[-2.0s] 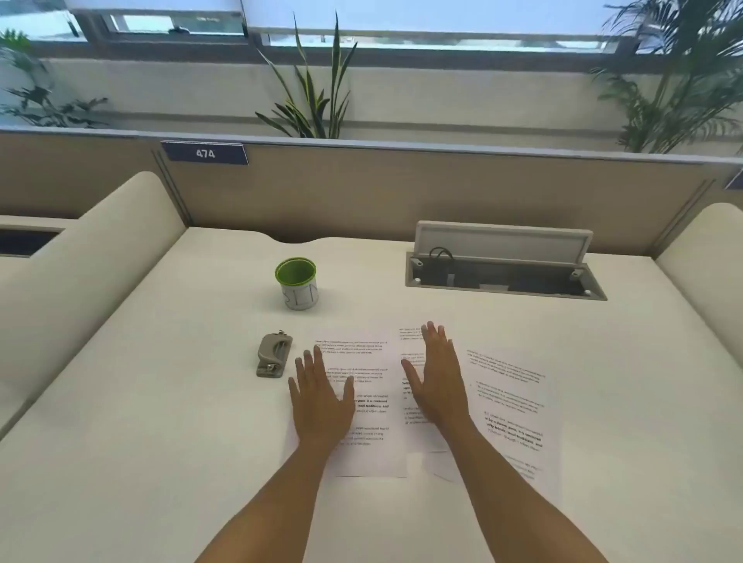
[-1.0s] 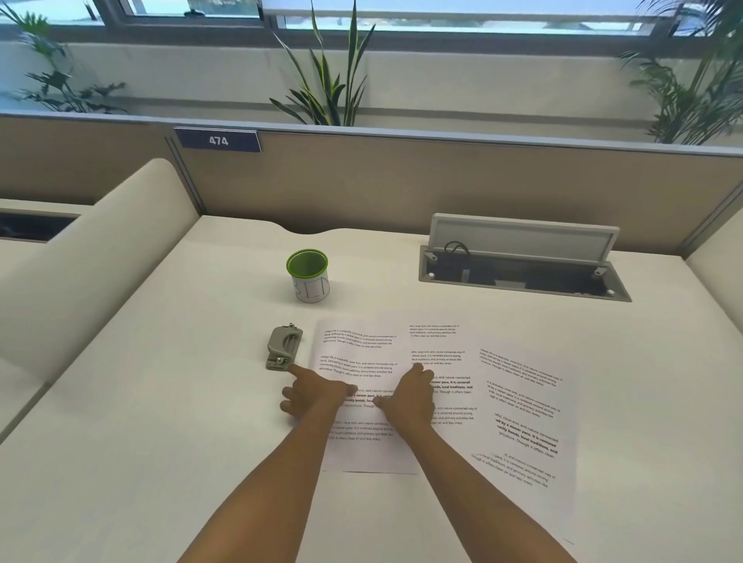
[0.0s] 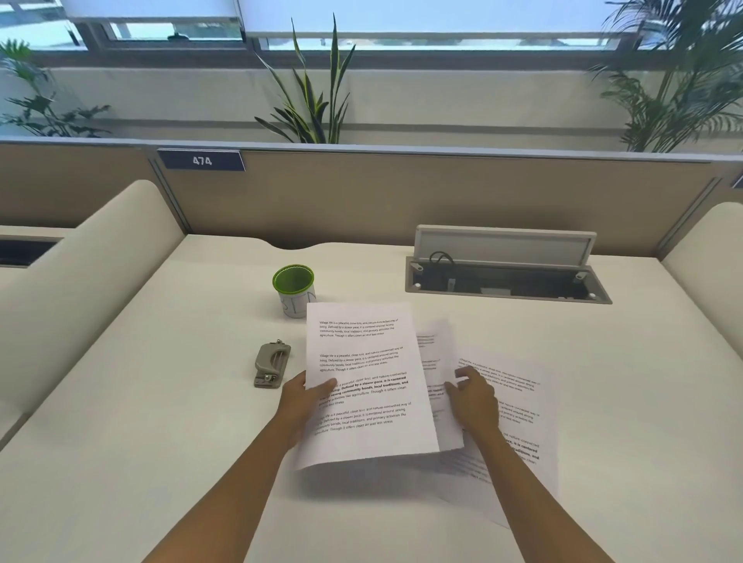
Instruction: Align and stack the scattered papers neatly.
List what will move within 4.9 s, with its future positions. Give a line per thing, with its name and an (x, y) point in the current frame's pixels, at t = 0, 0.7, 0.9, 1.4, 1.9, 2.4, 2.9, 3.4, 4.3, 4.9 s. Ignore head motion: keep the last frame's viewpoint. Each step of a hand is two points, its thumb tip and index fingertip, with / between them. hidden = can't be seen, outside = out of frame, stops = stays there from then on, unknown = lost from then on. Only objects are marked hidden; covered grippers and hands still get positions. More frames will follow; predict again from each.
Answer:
stack of printed paper sheets: (366, 383) (405, 400) (437, 403) (500, 441) (499, 440) (460, 432) (427, 339) (414, 355) (412, 361) (401, 350)
left hand: (336, 387)/(333, 375) (379, 387)/(377, 375) (412, 388)/(413, 375) (463, 410)/(448, 388) (455, 419)/(439, 384) (437, 406)/(433, 395) (397, 335)/(394, 329) (389, 332)/(384, 318) (390, 365)/(387, 345) (378, 356)/(371, 346)
right hand: (447, 383)/(456, 376) (465, 386)/(450, 391) (484, 386)/(482, 408) (519, 430)/(561, 432) (513, 437)/(565, 430) (481, 419)/(490, 414) (453, 349)/(454, 352) (436, 347)/(442, 334) (426, 379)/(431, 362) (437, 374)/(439, 367)

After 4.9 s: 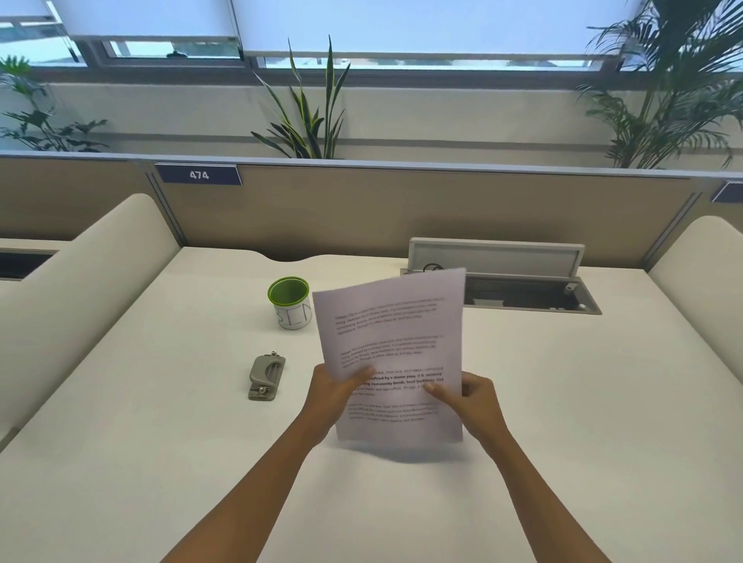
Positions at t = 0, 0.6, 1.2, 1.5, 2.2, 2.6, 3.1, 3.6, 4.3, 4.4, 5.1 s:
stack of printed paper sheets: (395, 360) (378, 347) (402, 394) (404, 371) (403, 377) (402, 387) (380, 356) (397, 351) (395, 383) (396, 374) (400, 362)
left hand: (372, 366)/(365, 356) (372, 368)/(361, 353) (343, 363)/(351, 369) (351, 375)/(349, 363) (353, 388)/(348, 372) (352, 400)/(347, 385) (338, 371)/(335, 364) (371, 382)/(367, 372) (366, 364)/(373, 369) (369, 368)/(372, 364) (371, 375)/(369, 364)
right hand: (431, 384)/(432, 377) (417, 379)/(422, 366) (450, 397)/(447, 388) (449, 381)/(451, 374) (447, 393)/(450, 383) (446, 406)/(449, 396) (460, 382)/(477, 371) (416, 368)/(420, 351) (421, 384)/(418, 371) (423, 374)/(421, 364) (425, 378)/(421, 373)

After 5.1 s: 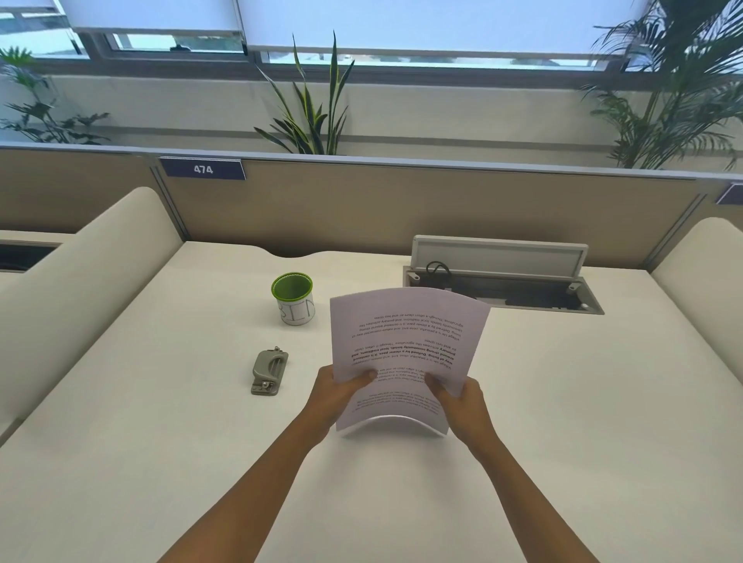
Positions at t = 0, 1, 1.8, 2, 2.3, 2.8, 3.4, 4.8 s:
stack of printed paper sheets: (404, 359) (351, 346) (393, 380) (393, 403) (399, 434) (403, 417) (405, 371) (402, 354)
left hand: (375, 372)/(373, 360) (365, 353)/(360, 338) (265, 338)/(329, 353) (342, 385)/(346, 382) (347, 423)/(350, 418) (351, 410)/(351, 401) (355, 363)/(351, 353) (377, 384)/(369, 375)
right hand: (429, 375)/(424, 370) (414, 376)/(420, 366) (458, 388)/(450, 365) (453, 402)/(446, 386) (448, 427)/(450, 422) (455, 409)/(457, 405) (464, 370)/(463, 361) (433, 363)/(435, 350)

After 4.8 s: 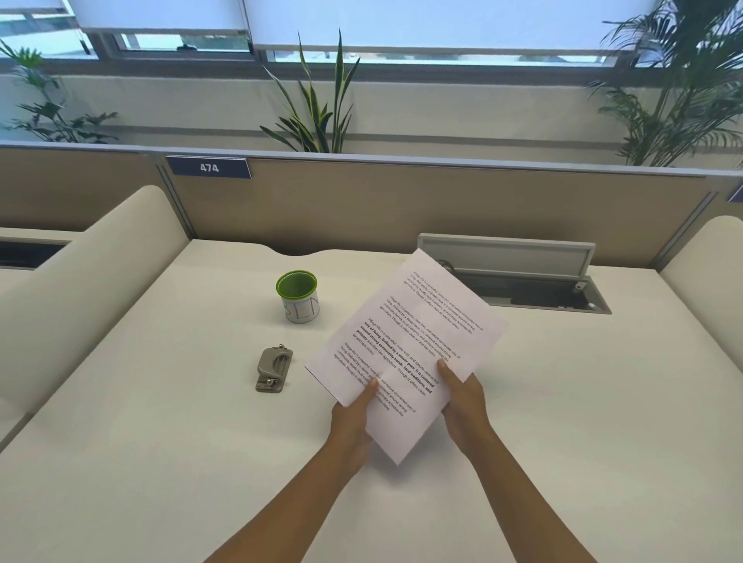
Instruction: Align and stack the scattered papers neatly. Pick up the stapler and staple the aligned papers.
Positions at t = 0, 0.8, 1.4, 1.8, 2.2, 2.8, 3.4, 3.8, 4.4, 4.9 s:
stack of printed paper sheets: (406, 352) (381, 388) (339, 390) (329, 391) (328, 393) (329, 396) stops
grey metal hole punch: (274, 368) (269, 363) (268, 361) (265, 361) (266, 372) (267, 380) (266, 381) (268, 383) (270, 382) hidden
left hand: (381, 382)/(373, 373) (270, 372)/(259, 365) (263, 351)/(262, 354) (264, 359)/(265, 364) (265, 370)/(264, 377) (268, 379)/(265, 384) (268, 380)/(264, 386) (270, 379)/(267, 384) (272, 347)/(266, 346) (295, 347)/(283, 332)
right hand: (438, 362)/(439, 349) (415, 378)/(415, 370) (369, 374)/(366, 369) (359, 375)/(358, 370) (357, 376)/(357, 369) (358, 377)/(357, 371) stops

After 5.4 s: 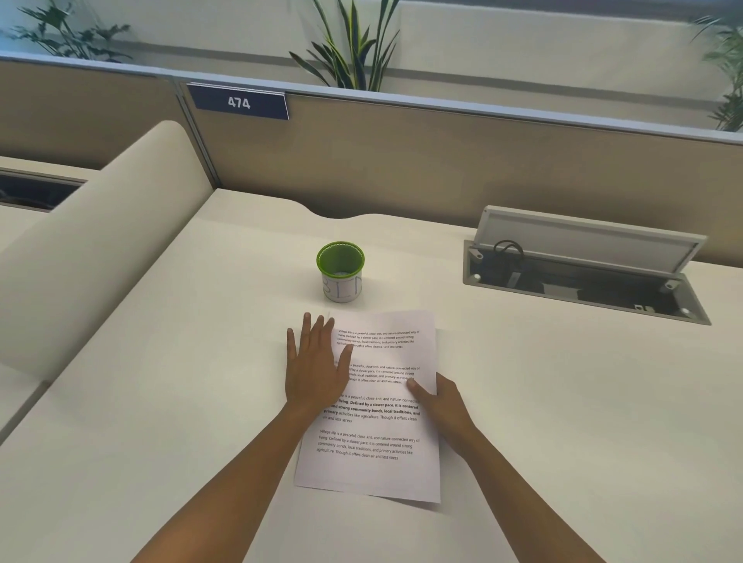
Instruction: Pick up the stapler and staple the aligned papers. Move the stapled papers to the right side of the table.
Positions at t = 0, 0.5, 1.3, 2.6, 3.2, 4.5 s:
stack of printed paper sheets: (375, 400) (375, 401) (374, 400) (381, 403) (461, 400) (495, 384)
left hand: (346, 344)/(328, 319) (339, 355)/(327, 323) (330, 359)/(326, 321) (344, 354)/(332, 342) (401, 334)/(422, 347) (467, 394)/(464, 369)
right hand: (407, 378)/(404, 373) (407, 379)/(405, 373) (407, 380)/(406, 374) (414, 383)/(412, 375) (501, 390)/(489, 376) (529, 399)/(525, 391)

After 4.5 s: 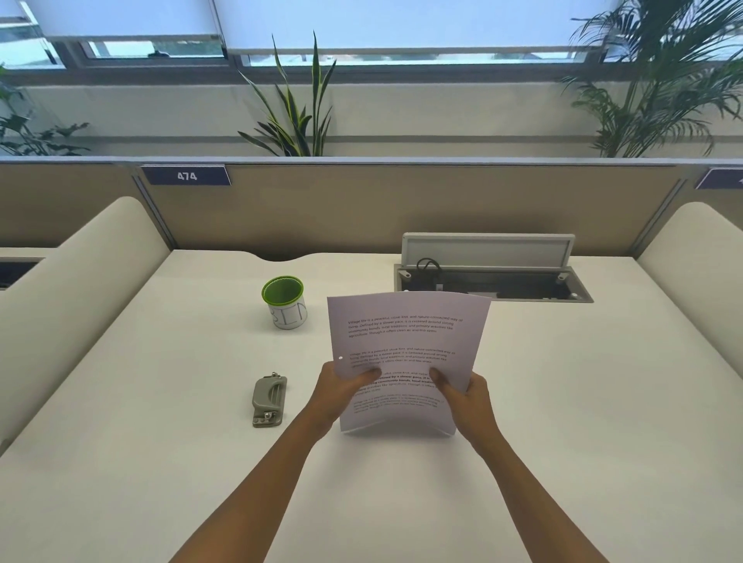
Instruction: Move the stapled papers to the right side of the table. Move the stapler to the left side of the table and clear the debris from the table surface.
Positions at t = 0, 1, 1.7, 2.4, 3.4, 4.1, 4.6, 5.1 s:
stack of printed paper sheets: (404, 362) (431, 370) (534, 377) (588, 375) (610, 369) stops
left hand: (381, 372)/(378, 354) (411, 387)/(410, 376) (480, 387)/(461, 357) (556, 420)/(543, 364) (548, 423)/(536, 360) (496, 389)/(475, 346) (401, 396)/(381, 358) (288, 395)/(271, 366)
right hand: (432, 370)/(428, 364) (474, 375)/(467, 376) (578, 377)/(570, 373) (634, 372)/(644, 361) (590, 368)/(611, 352) (551, 369)/(554, 356) (440, 372)/(441, 359) (348, 411)/(363, 380)

